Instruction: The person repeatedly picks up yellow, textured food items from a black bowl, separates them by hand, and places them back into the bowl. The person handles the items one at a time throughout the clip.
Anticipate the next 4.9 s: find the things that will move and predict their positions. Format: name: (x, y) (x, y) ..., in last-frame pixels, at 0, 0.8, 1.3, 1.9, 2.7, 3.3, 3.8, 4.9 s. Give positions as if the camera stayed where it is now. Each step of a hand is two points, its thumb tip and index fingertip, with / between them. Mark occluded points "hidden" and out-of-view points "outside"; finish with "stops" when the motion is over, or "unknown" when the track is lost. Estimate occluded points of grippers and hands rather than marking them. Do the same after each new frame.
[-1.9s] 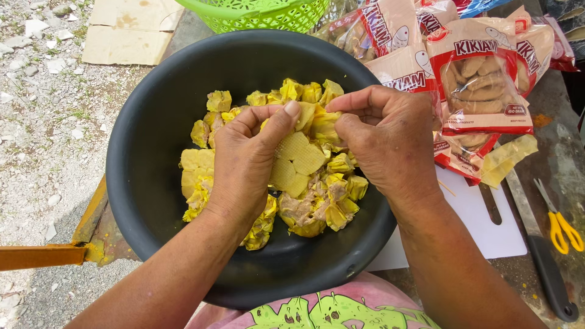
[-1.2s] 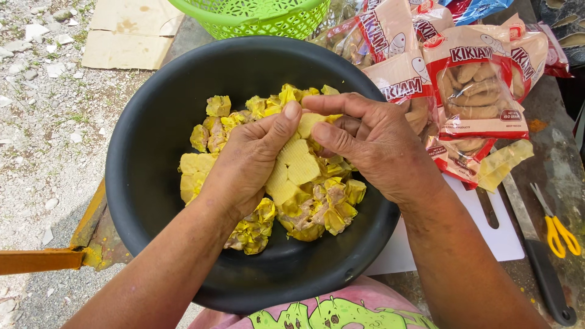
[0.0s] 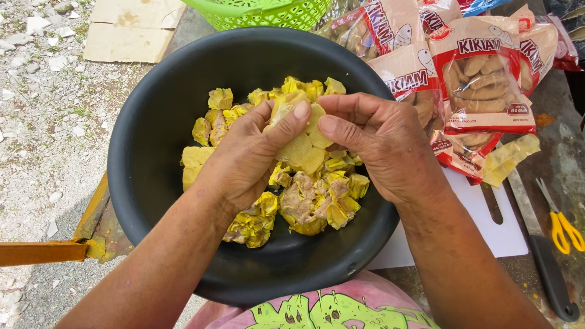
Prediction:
left hand: (298, 105)/(306, 106) (291, 102)/(309, 107) (300, 106)/(314, 106) (287, 102)/(309, 113) (281, 91)/(307, 107) (286, 100)/(310, 106) (292, 91)/(314, 114) (262, 75)/(295, 88)
right hand: (324, 121)/(318, 102) (333, 128)/(327, 102) (322, 132)/(319, 108) (330, 128)/(325, 106) (347, 114)/(335, 101) (347, 112)/(328, 93) (324, 122)/(323, 114) (353, 101)/(320, 103)

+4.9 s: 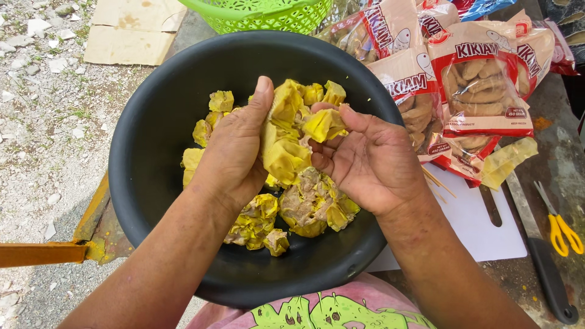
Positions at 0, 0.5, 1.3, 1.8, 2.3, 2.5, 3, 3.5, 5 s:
small clump of yellow dumplings: (289, 135) (299, 159) (311, 119) (296, 116) (324, 124) (321, 122) (311, 128) (319, 140) hidden
large slab of yellow dumplings: (192, 164) (192, 164) (192, 164) (192, 164) (192, 164) (192, 164) (192, 164) (192, 164) (236, 172)
left hand: (262, 82)/(294, 94) (306, 121)/(312, 108) (308, 137)/(312, 105) (311, 129)/(304, 94) (313, 137)/(315, 103) (296, 123)/(302, 96) (329, 150)/(318, 105) (306, 148)/(309, 123) (234, 192)/(217, 164)
right hand: (351, 107)/(318, 109) (318, 143)/(306, 117) (356, 109)/(346, 92) (372, 109)/(371, 86) (372, 112)/(333, 106) (370, 111)/(332, 107) (344, 123)/(324, 108) (353, 132)/(332, 118) (329, 156)/(325, 158)

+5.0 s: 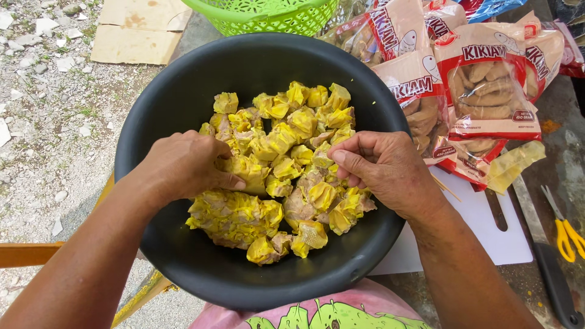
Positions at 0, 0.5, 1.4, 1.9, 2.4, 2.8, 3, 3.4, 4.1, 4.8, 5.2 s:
large slab of yellow dumplings: (243, 171) (288, 113) (332, 136) (333, 142) (306, 143) (331, 169) (344, 191) stops
strip of yellow dumplings: hidden hidden hidden hidden (363, 127) (377, 108) (365, 128) (360, 142) (348, 126) (347, 139) (347, 137)
left hand: (241, 191)/(224, 163) (251, 80)/(282, 97) (305, 101)/(332, 109) (298, 100)/(328, 110) (278, 98)/(308, 109) (335, 156)/(318, 149) (330, 125)/(321, 95) (318, 128)/(333, 109) (292, 98)/(304, 90) (332, 125)/(338, 124) (320, 120)/(331, 122)
right hand: (337, 156)/(333, 158) (334, 128)/(315, 108) (369, 82)/(327, 92) (369, 89)/(326, 93) (400, 92)/(363, 93) (380, 102)/(359, 85) (371, 134)/(354, 110) (383, 139)/(355, 120) (368, 138)/(355, 99) (355, 144)/(354, 125) (356, 135)/(353, 118)

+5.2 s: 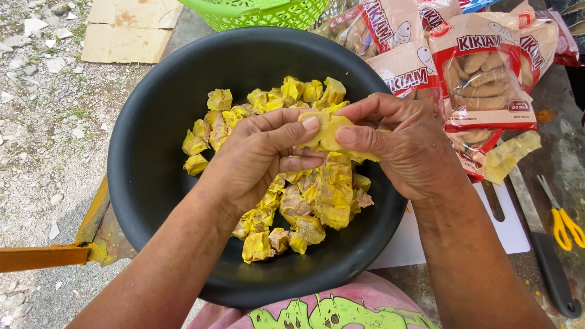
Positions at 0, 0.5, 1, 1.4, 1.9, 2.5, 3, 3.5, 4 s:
large slab of yellow dumplings: (333, 190) (333, 190) (333, 190) (333, 190) (333, 190) (333, 190) (333, 190) (333, 190) (333, 175)
strip of yellow dumplings: (336, 135) (342, 138) (358, 111) (327, 123) (326, 117) (331, 123) (326, 130) (335, 115) hidden
left hand: (309, 119)/(320, 121) (307, 122)/(326, 121) (284, 98)/(291, 97) (316, 119)/(320, 103) (284, 98)/(296, 95) (322, 123)/(325, 109) (314, 127)/(320, 121) (290, 120)/(304, 99) (292, 121)/(289, 108)
right hand: (345, 134)/(342, 117) (360, 126)/(348, 117) (377, 93)/(367, 83) (350, 135)/(336, 104) (361, 120)/(342, 95) (342, 135)/(338, 103) (349, 126)/(337, 110) (371, 93)/(347, 92) (317, 173)/(329, 119)

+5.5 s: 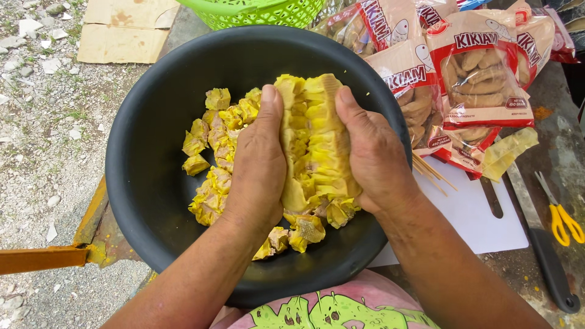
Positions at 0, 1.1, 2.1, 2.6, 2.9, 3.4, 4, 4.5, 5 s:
large slab of yellow dumplings: (314, 142) (285, 150) (280, 143) (271, 138) (271, 141) (258, 156) (260, 164) (254, 162) (246, 165)
strip of yellow dumplings: hidden (367, 179) (319, 125) (310, 136) (309, 145) (326, 121) (308, 133) (307, 136) (343, 104)
left hand: (263, 93)/(306, 110) (319, 157)/(332, 133) (333, 159)/(288, 106) (317, 161)/(296, 119) (311, 170)/(299, 130) (300, 150)/(297, 132) (313, 147)/(307, 134) (308, 151)/(306, 142) (290, 134)/(301, 130)
right hand: (345, 91)/(306, 106) (353, 190)/(322, 165) (348, 95)/(333, 93) (341, 120)/(321, 107) (337, 131)/(314, 125) (360, 94)/(332, 90) (331, 118)/(310, 103) (327, 121)/(306, 116) (366, 79)/(328, 95)

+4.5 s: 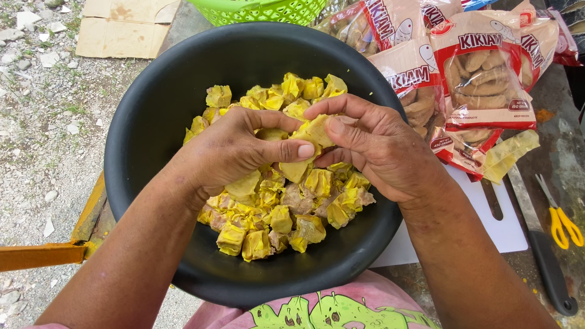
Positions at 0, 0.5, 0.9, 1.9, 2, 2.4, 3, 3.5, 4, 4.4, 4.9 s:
large slab of yellow dumplings: (261, 163) (252, 166) (272, 168) (265, 155) (261, 169) (263, 162) (263, 166) (263, 141) (287, 146) (284, 147) (287, 151)
strip of yellow dumplings: (311, 135) (347, 103) hidden hidden hidden hidden hidden hidden hidden hidden hidden
left hand: (312, 151)/(309, 141) (295, 134)/(304, 129) (305, 134)/(317, 141) (304, 134)/(307, 114) (299, 127)/(311, 112) (310, 132)/(310, 121) (289, 116)/(305, 121) (295, 141)/(293, 86) (319, 146)/(315, 104) (297, 124)/(312, 115) (323, 166)/(296, 112)
right hand: (331, 121)/(309, 115) (371, 79)/(332, 94) (312, 155)/(305, 112) (317, 134)/(333, 98) (318, 139)/(332, 102) (330, 126)/(326, 91) (361, 105)/(332, 94) (346, 110)/(332, 106) (340, 104)/(323, 109) (360, 91)/(329, 103) (315, 128)/(306, 123)

